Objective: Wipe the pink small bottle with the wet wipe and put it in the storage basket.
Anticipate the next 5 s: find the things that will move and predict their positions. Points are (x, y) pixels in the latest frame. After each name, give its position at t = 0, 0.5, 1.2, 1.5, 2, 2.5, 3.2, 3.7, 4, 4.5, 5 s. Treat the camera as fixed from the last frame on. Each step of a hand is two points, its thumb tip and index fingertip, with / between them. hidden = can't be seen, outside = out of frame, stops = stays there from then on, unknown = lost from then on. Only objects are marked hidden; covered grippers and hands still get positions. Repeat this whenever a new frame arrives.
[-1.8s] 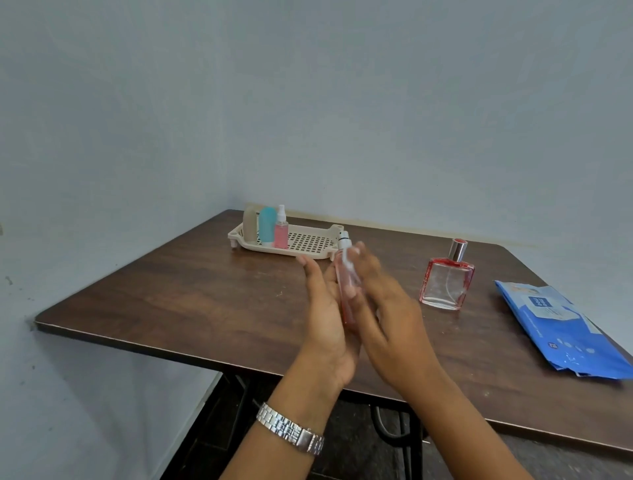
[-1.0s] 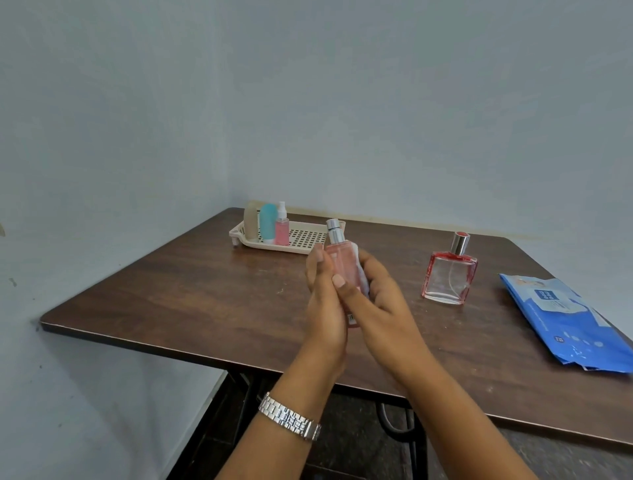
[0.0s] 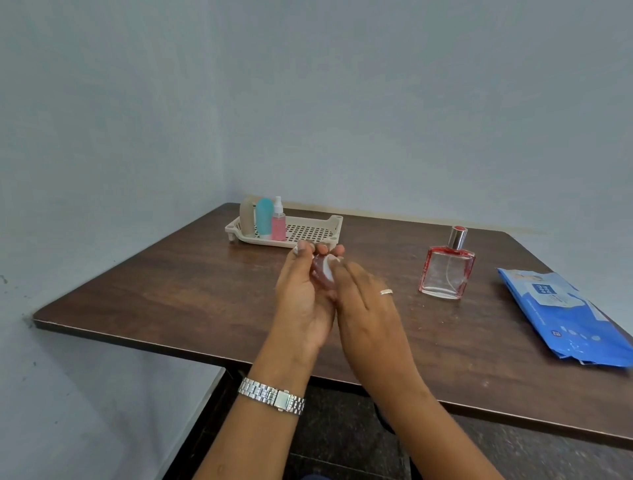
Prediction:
small pink bottle with silver cap: (322, 270) (330, 281) (334, 293) (331, 284) (343, 283) (348, 271) (360, 261) (355, 251) (366, 287) (361, 288) (353, 279)
white wet wipe: (329, 266) (336, 270) (339, 289) (340, 302) (356, 289) (370, 277) (402, 269) (362, 245) (355, 246) (373, 249) (374, 245)
left hand: (309, 237)/(322, 243) (311, 237)/(326, 247) (308, 237)/(324, 250) (310, 236)/(324, 249) (331, 225)/(341, 248) (317, 223)/(335, 234) (370, 253)/(342, 235) (378, 240)/(357, 217) (374, 245)/(337, 217) (337, 238)/(389, 228) (330, 230)/(384, 247)
right hand: (335, 292)/(332, 260) (340, 290)/(328, 256) (325, 305)/(323, 255) (338, 314)/(331, 290) (320, 288)/(323, 293) (335, 286)/(330, 276) (387, 262)/(381, 258) (364, 261)/(352, 232) (348, 242)/(350, 210) (364, 240)/(354, 250) (372, 236)/(347, 224)

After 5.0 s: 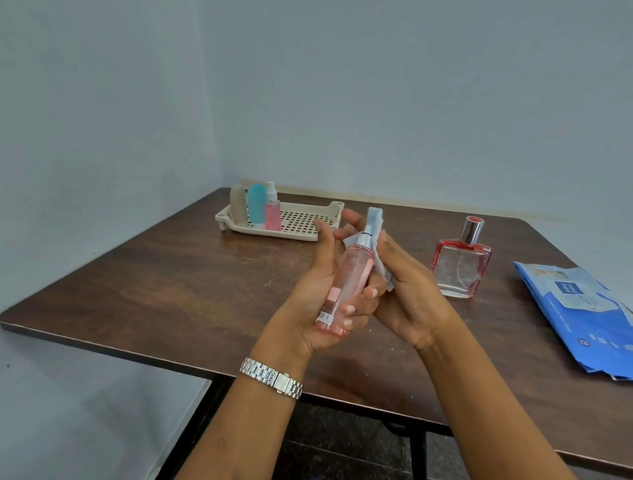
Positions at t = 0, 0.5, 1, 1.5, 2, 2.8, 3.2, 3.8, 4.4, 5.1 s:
small pink bottle with silver cap: (348, 281) (353, 255) (349, 281) (337, 290) (340, 289) (325, 241) (297, 205) (293, 203) stops
white wet wipe: (374, 240) (365, 238) (357, 267) (351, 241) (356, 251) (377, 237) (349, 238) (341, 244) stops
left hand: (321, 223)/(385, 244) (384, 242)/(343, 185) (395, 281)/(335, 198) (320, 223)/(344, 249) (347, 228)/(366, 248) (330, 233)/(320, 219) (308, 209)/(293, 192) (300, 208)/(283, 198) (297, 213)/(281, 200) (297, 216)/(284, 199)
right hand: (372, 230)/(342, 216) (352, 242)/(344, 244) (357, 245)/(376, 278) (359, 231)/(347, 247) (359, 250)/(346, 238) (379, 219)/(376, 220) (348, 224)/(347, 226) (340, 229)/(339, 233) stops

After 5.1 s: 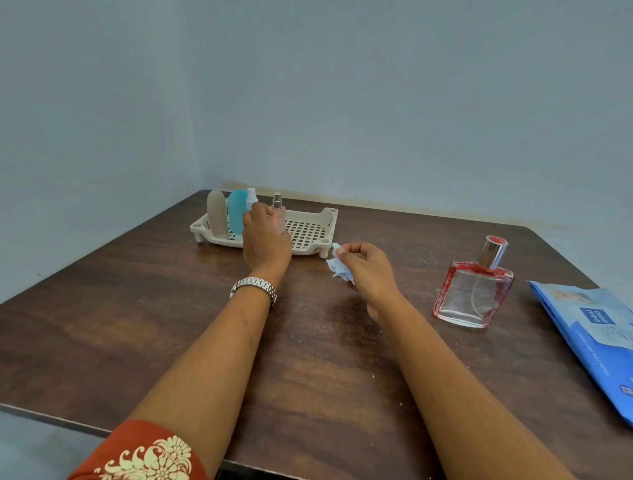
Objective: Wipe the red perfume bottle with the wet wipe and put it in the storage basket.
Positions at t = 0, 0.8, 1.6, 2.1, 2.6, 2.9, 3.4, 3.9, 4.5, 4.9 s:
white wet wipe: (340, 265) (588, 293) (516, 298) (479, 282) (486, 245) (443, 266) (499, 261) (454, 273) (443, 289) (471, 295)
red-edged glass perfume bottle: (474, 292) (474, 292) (477, 299) (453, 311) (450, 306) (446, 310) (451, 310) (445, 308) stops
left hand: (285, 228)/(270, 209) (457, 301)/(443, 269) (472, 265)/(464, 286) (502, 317)/(475, 258) (514, 318)/(478, 264) (509, 319)/(474, 266) (512, 322)/(483, 266) (495, 307)/(469, 265) (495, 311)/(471, 266) (474, 286)/(472, 269)
right hand: (339, 246)/(338, 249) (622, 281)/(617, 276) (528, 281)/(526, 284) (477, 287)/(470, 278) (499, 251)/(489, 230) (450, 259)/(439, 254) (476, 243)/(479, 235) (463, 289)/(449, 268) (462, 298)/(443, 286) (476, 279)/(466, 262)

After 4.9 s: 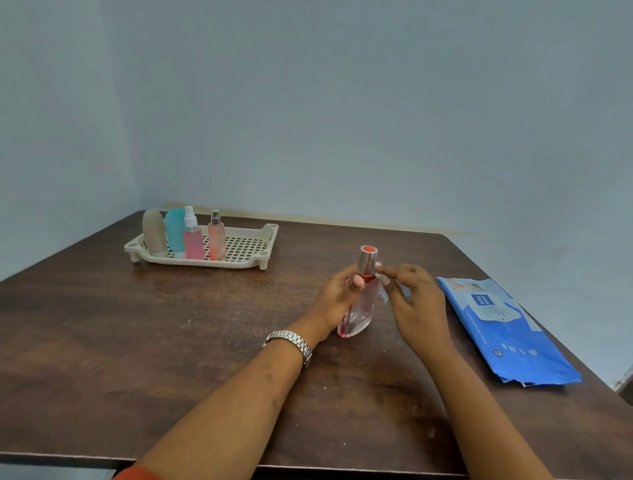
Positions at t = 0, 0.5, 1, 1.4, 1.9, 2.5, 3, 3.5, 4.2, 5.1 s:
white wet wipe: (382, 289) (383, 284) (372, 269) (350, 262) (341, 257) (334, 252) (334, 261) (347, 291) (320, 308) (335, 254)
red-edged glass perfume bottle: (360, 302) (361, 303) (356, 301) (340, 290) (330, 287) (319, 270) (314, 269) (316, 271) (308, 262) (319, 268)
left hand: (374, 278)/(383, 268) (363, 264)/(381, 279) (352, 255)/(378, 277) (300, 241)/(369, 261) (295, 240)/(360, 256) (274, 233)/(344, 244) (266, 232)/(339, 241) (261, 231)/(332, 240) (253, 234)/(318, 233) (280, 230)/(338, 237)
right hand: (384, 275)/(376, 262) (390, 280)/(378, 263) (381, 282)/(369, 262) (365, 288)/(354, 266) (325, 298)/(342, 253) (315, 304)/(335, 249) (312, 318)/(333, 259) (353, 276)/(341, 258) (362, 289)/(314, 279) (340, 301)/(342, 243)

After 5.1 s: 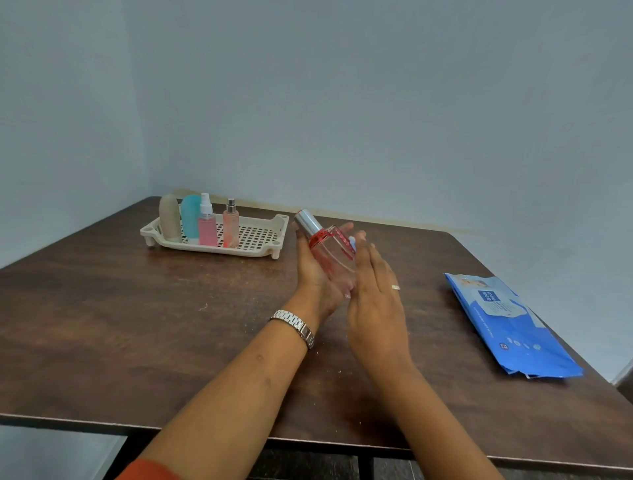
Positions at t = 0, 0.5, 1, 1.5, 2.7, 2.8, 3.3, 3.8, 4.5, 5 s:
white wet wipe: (353, 243) (363, 250) (372, 257) (349, 223) (348, 234) (348, 235) (350, 239) (339, 256) (343, 259) (360, 274)
left hand: (299, 219)/(354, 229) (309, 215)/(360, 227) (293, 223)/(340, 234) (309, 217)/(344, 231) (310, 221)/(341, 231) (312, 218)/(347, 229) (298, 215)/(341, 220) (293, 212)/(335, 228) (279, 211)/(322, 226) (292, 215)/(322, 229)
right hand: (356, 290)/(361, 234) (353, 268)/(351, 207) (348, 276)/(373, 249) (350, 276)/(351, 214) (334, 278)/(340, 231) (352, 275)/(352, 230) (342, 296)/(324, 243) (328, 328)/(319, 262) (327, 302)/(322, 258) (332, 278)/(365, 249)

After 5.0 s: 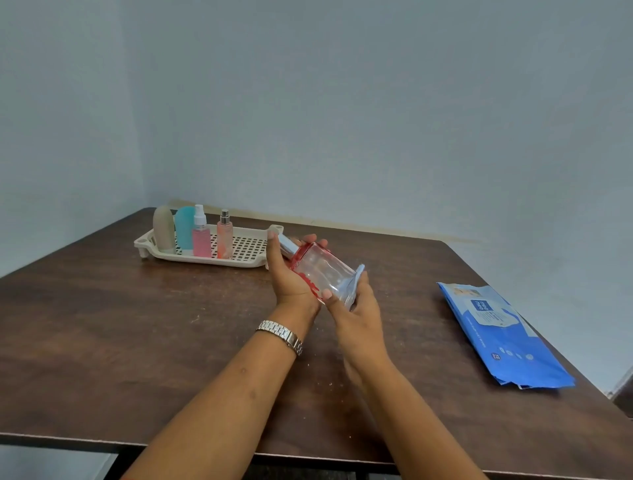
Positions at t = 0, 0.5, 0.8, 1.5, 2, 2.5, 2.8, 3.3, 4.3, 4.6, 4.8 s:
white wet wipe: (351, 285) (354, 292) (339, 311) (348, 269) (362, 281) (376, 293) (384, 295) (368, 276) (363, 264) (360, 258) (369, 272)
red-edged glass perfume bottle: (322, 271) (326, 276) (313, 272) (332, 282) (348, 298) (352, 313) (356, 311) (353, 316) (364, 315) stops
left hand: (283, 226)/(314, 240) (283, 231)/(309, 240) (266, 230)/(282, 238) (318, 221)/(336, 234) (348, 234)/(362, 244) (340, 248)/(374, 265) (351, 250)/(378, 266) (360, 251)/(370, 256) (365, 257)/(349, 226) (363, 252)/(350, 223) (359, 254)/(353, 229)
right hand: (322, 290)/(356, 260) (358, 279)/(348, 269) (385, 297)/(341, 295) (345, 264)/(335, 246) (345, 279)/(341, 247) (349, 291)/(350, 267) (361, 293)/(371, 279) (368, 279)/(369, 250) (349, 252)/(340, 264) (352, 240)/(353, 261) (372, 241)/(347, 274)

